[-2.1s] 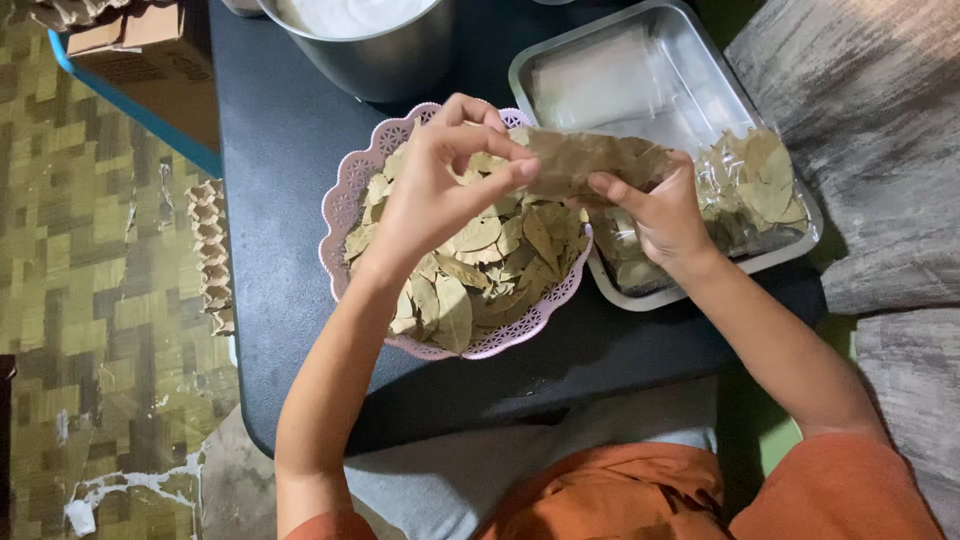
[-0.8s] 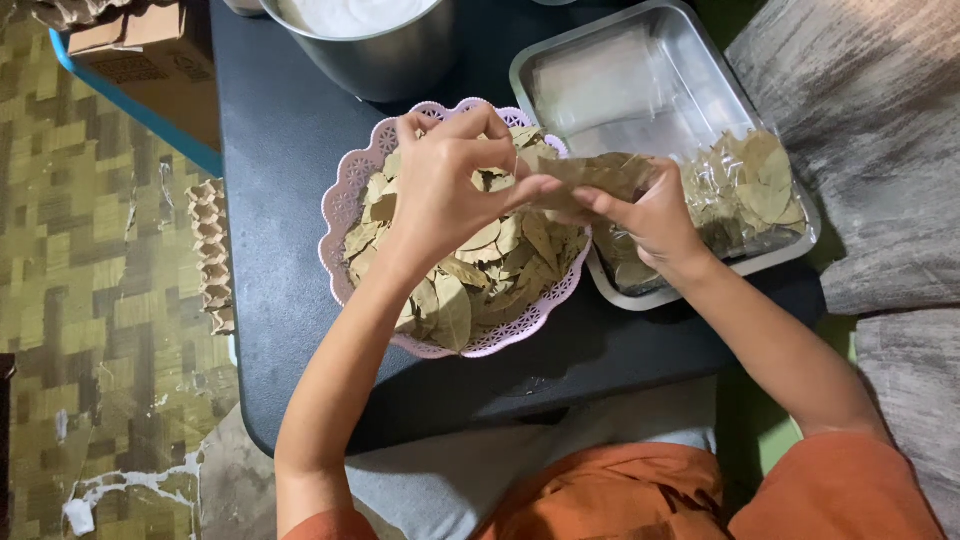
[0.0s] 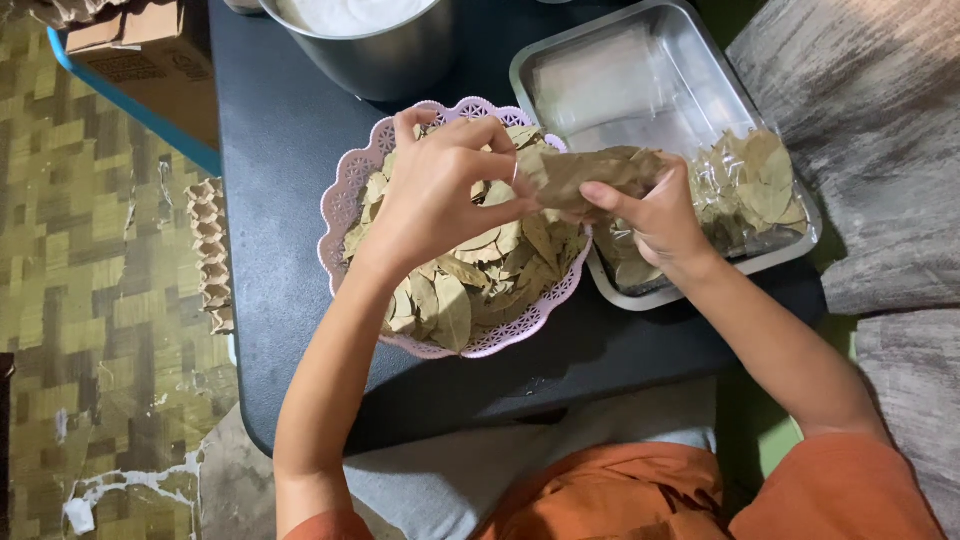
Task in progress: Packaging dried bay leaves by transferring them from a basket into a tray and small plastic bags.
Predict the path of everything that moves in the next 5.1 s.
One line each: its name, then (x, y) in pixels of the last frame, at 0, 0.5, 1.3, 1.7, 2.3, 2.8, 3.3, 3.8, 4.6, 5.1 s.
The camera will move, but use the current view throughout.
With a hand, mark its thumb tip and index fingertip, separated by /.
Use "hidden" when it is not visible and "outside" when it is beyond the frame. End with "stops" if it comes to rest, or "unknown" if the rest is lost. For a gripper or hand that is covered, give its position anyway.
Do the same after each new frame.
clear plastic bag filled with bay leaves: (600, 177) (604, 171) (603, 172) (600, 176) (619, 158) (622, 149) (612, 158) (611, 163) (615, 164) (639, 142)
small dark bay leaf: hidden hidden hidden hidden hidden hidden (474, 131) (520, 173) (561, 186) (585, 151)
left hand: (537, 205)/(518, 204) (533, 194)/(553, 178) (538, 187)/(547, 181) (528, 195)/(550, 182) (491, 130)/(456, 154) (480, 256)/(466, 238) (456, 140)/(458, 93) (492, 165)/(509, 150) (514, 181)/(523, 192) (487, 192)/(463, 197)
right hand: (586, 191)/(598, 178) (593, 184)/(602, 169) (588, 187)/(589, 167) (584, 190)/(588, 172) (596, 172)/(616, 158) (599, 157)/(601, 153) (590, 175)/(604, 172) (592, 179)/(601, 163) (597, 182)/(603, 155) (614, 152)/(626, 136)

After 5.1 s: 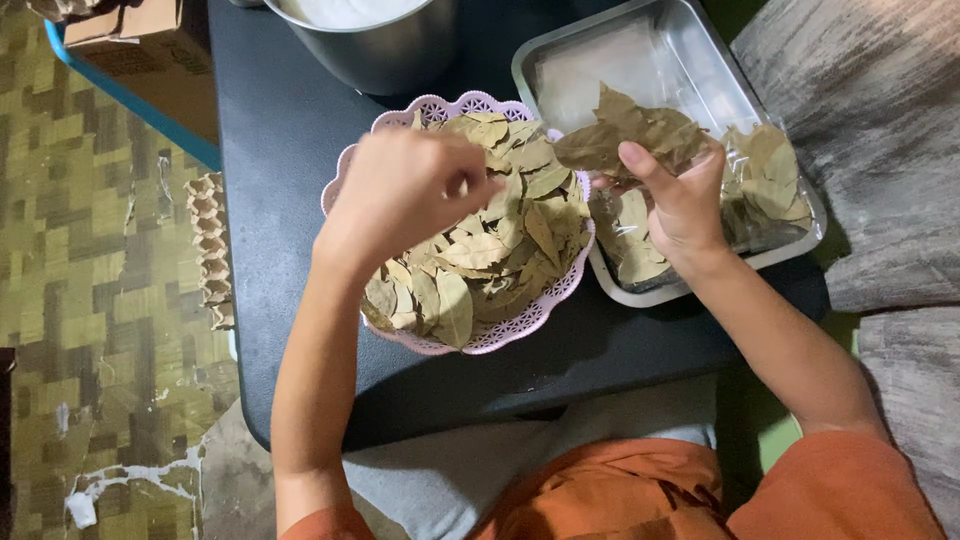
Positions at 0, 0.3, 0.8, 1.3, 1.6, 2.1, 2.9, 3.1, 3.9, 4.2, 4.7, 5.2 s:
clear plastic bag filled with bay leaves: (642, 138) (639, 138) (642, 138) (623, 153) (624, 156) (622, 165) (630, 161) (623, 169) (614, 208) (646, 198) (638, 228) (646, 225)
small dark bay leaf: (588, 147) (586, 148) (583, 151) (573, 163) (570, 172) hidden hidden hidden hidden hidden hidden hidden
broad tan bay leaf: (474, 249) (476, 221) (481, 167) (486, 102) (531, 134) (558, 162) (573, 156) (564, 163) hidden hidden hidden hidden
left hand: (489, 188)/(464, 193) (491, 281)/(476, 238) (491, 192)/(492, 181) (463, 102)/(457, 95) (501, 125)/(499, 129) (536, 144)/(524, 146) (549, 165)/(541, 143) (539, 160)/(541, 153) (570, 203)/(577, 178) (545, 173)/(555, 132) (536, 165)/(541, 125) (536, 170)/(546, 126)
right hand: (617, 148)/(630, 132) (620, 147)/(631, 130) (616, 142)/(624, 128) (613, 163)/(622, 152) (610, 172)/(617, 140) (596, 185)/(606, 153) (597, 174)/(612, 151) (585, 190)/(597, 167) (606, 210)/(607, 209) (623, 175)/(634, 128) (611, 205)/(620, 175) (624, 180)/(621, 165)

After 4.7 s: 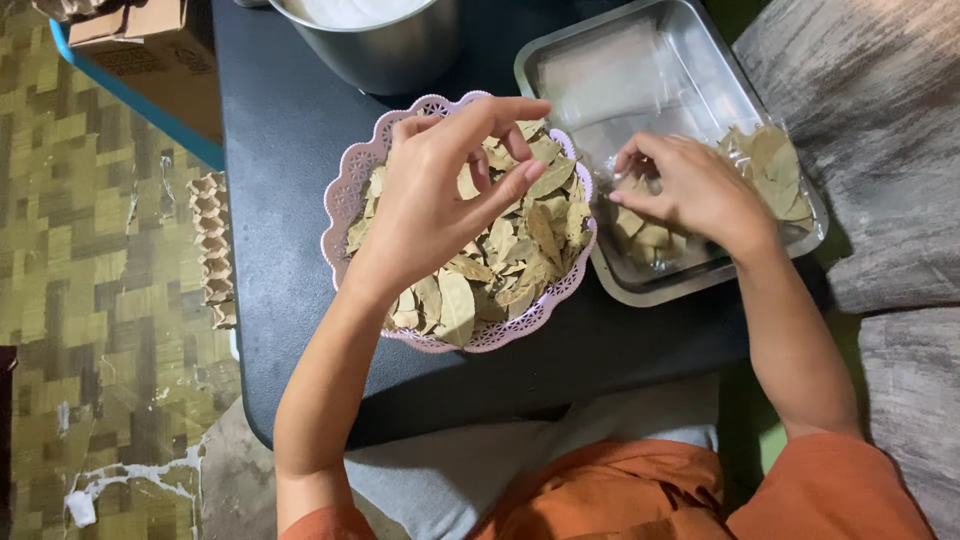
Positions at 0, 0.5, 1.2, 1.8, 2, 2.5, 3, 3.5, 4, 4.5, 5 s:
small clear plastic bag: hidden hidden hidden hidden hidden hidden hidden hidden hidden (612, 89) (633, 85)
left hand: (541, 162)/(546, 122) (540, 166)/(551, 123) (542, 173)/(555, 124) (542, 176)/(557, 128) (546, 175)/(558, 126) (544, 175)/(559, 132) (547, 180)/(559, 130) (534, 168)/(548, 122) (534, 169)/(547, 125) (525, 175)/(538, 126) (524, 176)/(537, 129)
right hand: (613, 204)/(622, 174) (626, 179)/(623, 164) (634, 174)/(640, 123) (631, 188)/(621, 149) (626, 193)/(613, 153) (638, 212)/(635, 162) (647, 210)/(649, 183) (667, 158)/(657, 139) (616, 111)/(624, 96) (614, 124)/(608, 91) (628, 63)/(619, 54)

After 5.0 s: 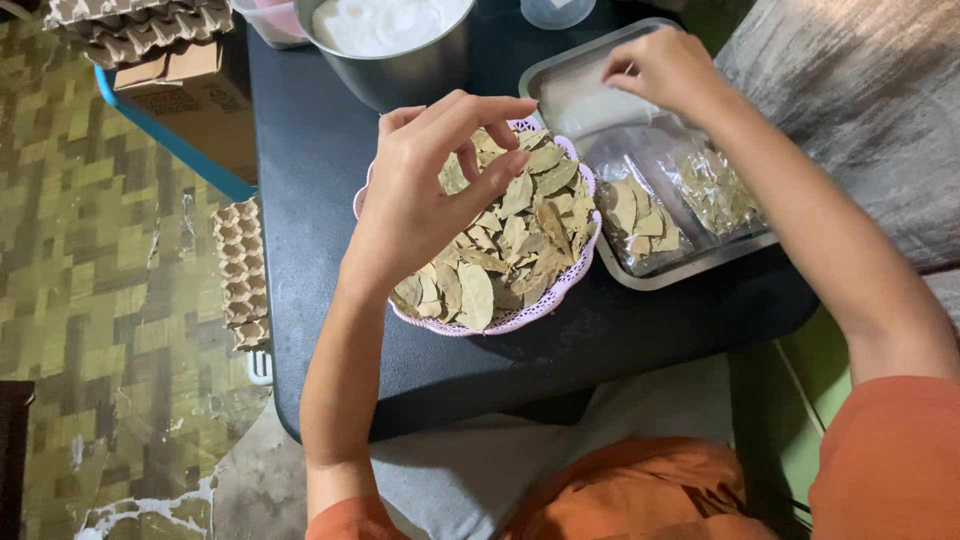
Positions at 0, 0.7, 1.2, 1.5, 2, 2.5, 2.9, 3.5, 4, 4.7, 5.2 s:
small clear plastic bag: (618, 102) (544, 159) (538, 204) (554, 190) (607, 133) (608, 133) (613, 169) (582, 147) (583, 149) (590, 144) (581, 168)
left hand: (523, 158)/(532, 117) (513, 133)/(515, 139) (519, 154)/(527, 161) (542, 152)/(541, 124) (535, 127)/(546, 152) (540, 125)/(563, 116) (568, 168)/(586, 148) (535, 142)/(539, 122) (543, 164)/(563, 130) (534, 145)/(540, 138) (559, 197)/(597, 186)
right hand: (612, 83)/(604, 76) (579, 138)/(579, 136) (557, 272)/(511, 195) (546, 190)/(547, 185) (625, 115)/(620, 119) (632, 117)/(622, 115) (590, 155)/(586, 147) (594, 138)/(585, 130) (603, 150)/(588, 129) (619, 127)/(607, 112) (595, 173)/(577, 153)

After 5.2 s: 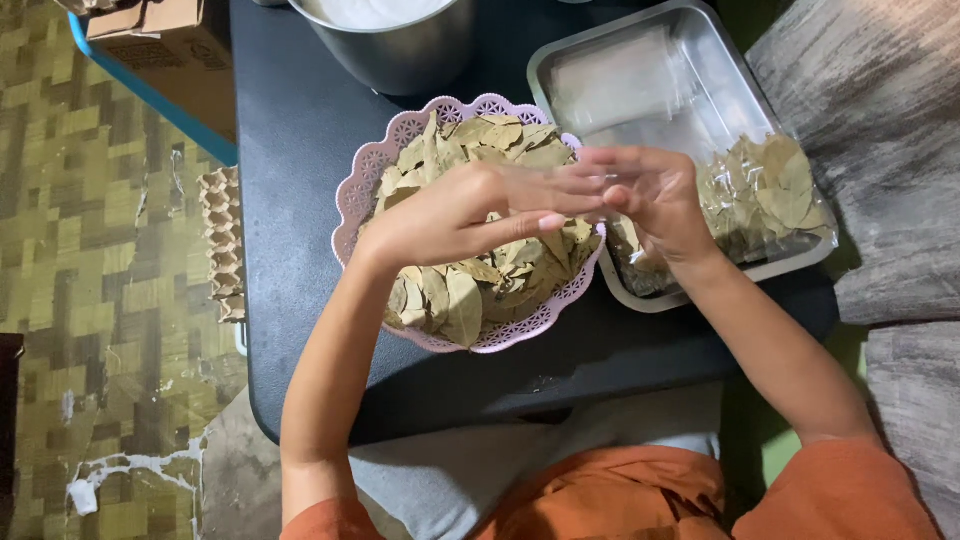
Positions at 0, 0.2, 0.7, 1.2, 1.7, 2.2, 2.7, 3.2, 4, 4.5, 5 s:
small clear plastic bag: (593, 187) (606, 186) (597, 169) (597, 163) (598, 167) (604, 165) (607, 167) (615, 172) (613, 174) (616, 171) (618, 166)
long dark bay leaf: hidden hidden hidden hidden (451, 195) (484, 158) (496, 110) (581, 168) (607, 176) (616, 171) (618, 166)
left hand: (565, 230)/(609, 215) (555, 237)/(606, 216) (535, 218)/(567, 170) (457, 193)/(469, 147) (446, 174)/(443, 166) (440, 137)/(440, 124) (446, 101)/(445, 85) (530, 178)/(547, 154) (541, 147)/(555, 136) (522, 233)/(520, 206) (463, 309)/(485, 294)
right hand: (608, 191)/(590, 162) (610, 203)/(583, 172) (604, 153)/(593, 143) (655, 152)/(625, 135) (653, 151)/(622, 136) (656, 153)/(629, 137) (657, 156)/(626, 138) (647, 166)/(631, 149) (660, 159)/(648, 159) (663, 153)/(645, 144) (660, 147)/(638, 135)

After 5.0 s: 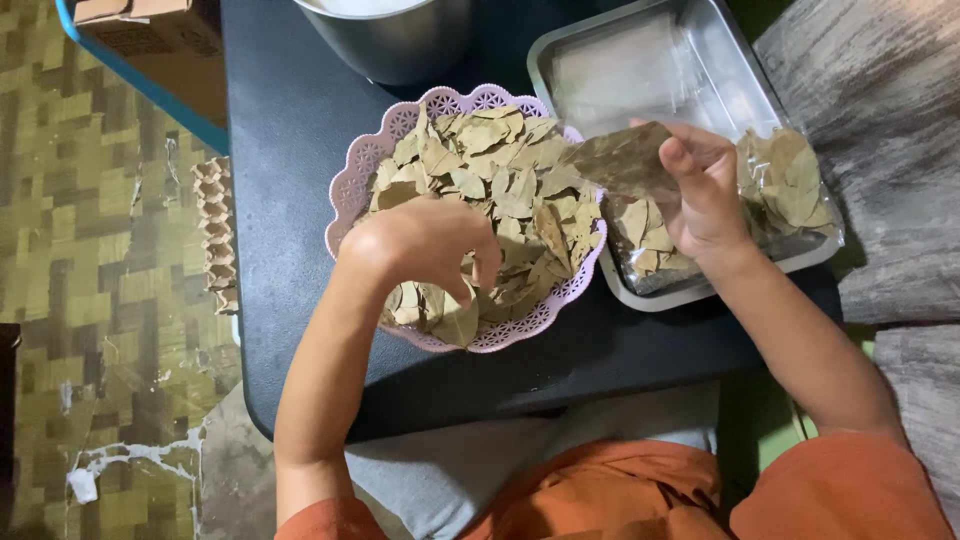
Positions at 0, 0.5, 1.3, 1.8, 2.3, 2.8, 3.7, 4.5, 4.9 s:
small clear plastic bag: (621, 159) (624, 154) (626, 151) (644, 155) (635, 165) (630, 177) stops
long dark bay leaf: (621, 159) (621, 153) (623, 149) (644, 155) hidden hidden hidden hidden hidden
large oval bay leaf: (461, 316) (474, 302) (521, 97) (592, 133) (622, 162) (622, 178) (642, 179) stops
left hand: (460, 307)/(483, 292) (480, 292)/(487, 281) (486, 117)/(476, 114) (522, 147)/(535, 178) (567, 180)/(539, 171) (574, 174)/(533, 194) (587, 222)/(585, 206) (574, 193)/(562, 185) (573, 195)/(590, 177)
right hand: (665, 141)/(643, 127) (671, 133)/(649, 125) (671, 144)/(651, 122) (667, 150)/(646, 125) (655, 161)/(631, 140) (637, 179)/(621, 166) (636, 164)/(628, 162) stops

